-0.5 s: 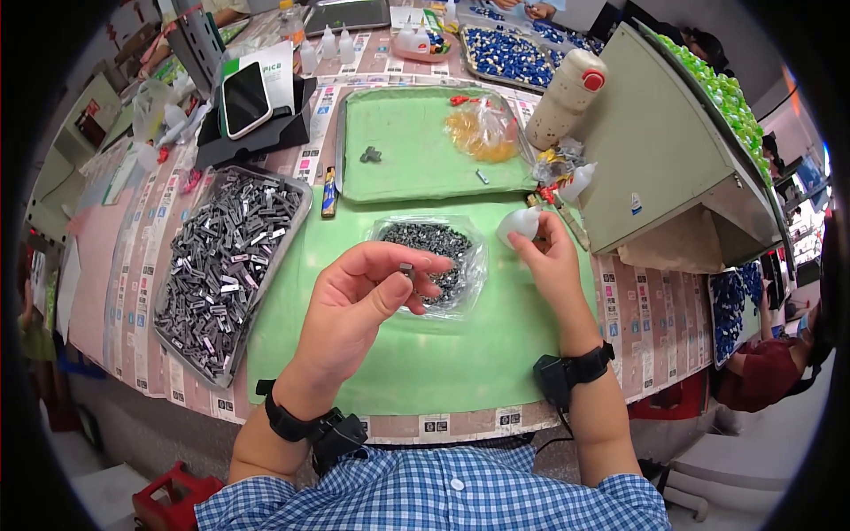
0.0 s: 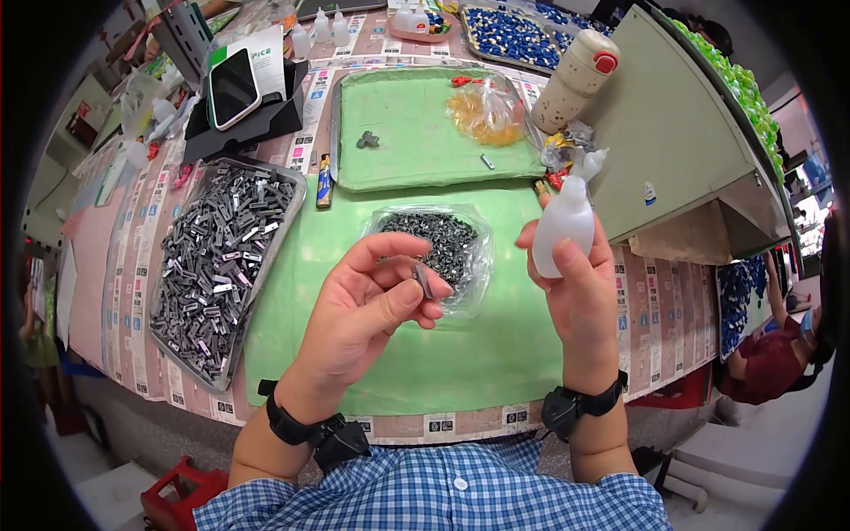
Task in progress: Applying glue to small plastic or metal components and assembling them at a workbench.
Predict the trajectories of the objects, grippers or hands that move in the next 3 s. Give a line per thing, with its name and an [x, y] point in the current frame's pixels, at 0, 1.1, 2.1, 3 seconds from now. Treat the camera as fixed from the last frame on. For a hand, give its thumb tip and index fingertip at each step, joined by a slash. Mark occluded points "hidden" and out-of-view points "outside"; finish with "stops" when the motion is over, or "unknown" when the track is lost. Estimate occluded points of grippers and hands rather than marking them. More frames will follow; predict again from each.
translucent white glue bottle: [564, 232] [574, 273] [550, 296] [586, 246]
small dark gray rectangular component: [422, 281] [443, 297] [441, 298] [439, 289]
left hand: [409, 287]/[423, 258] [433, 295]/[419, 292] [434, 292]/[415, 291] [426, 290]/[415, 287]
right hand: [562, 239]/[547, 207] [574, 284]/[581, 229] [531, 304]/[547, 260] [605, 257]/[593, 217]

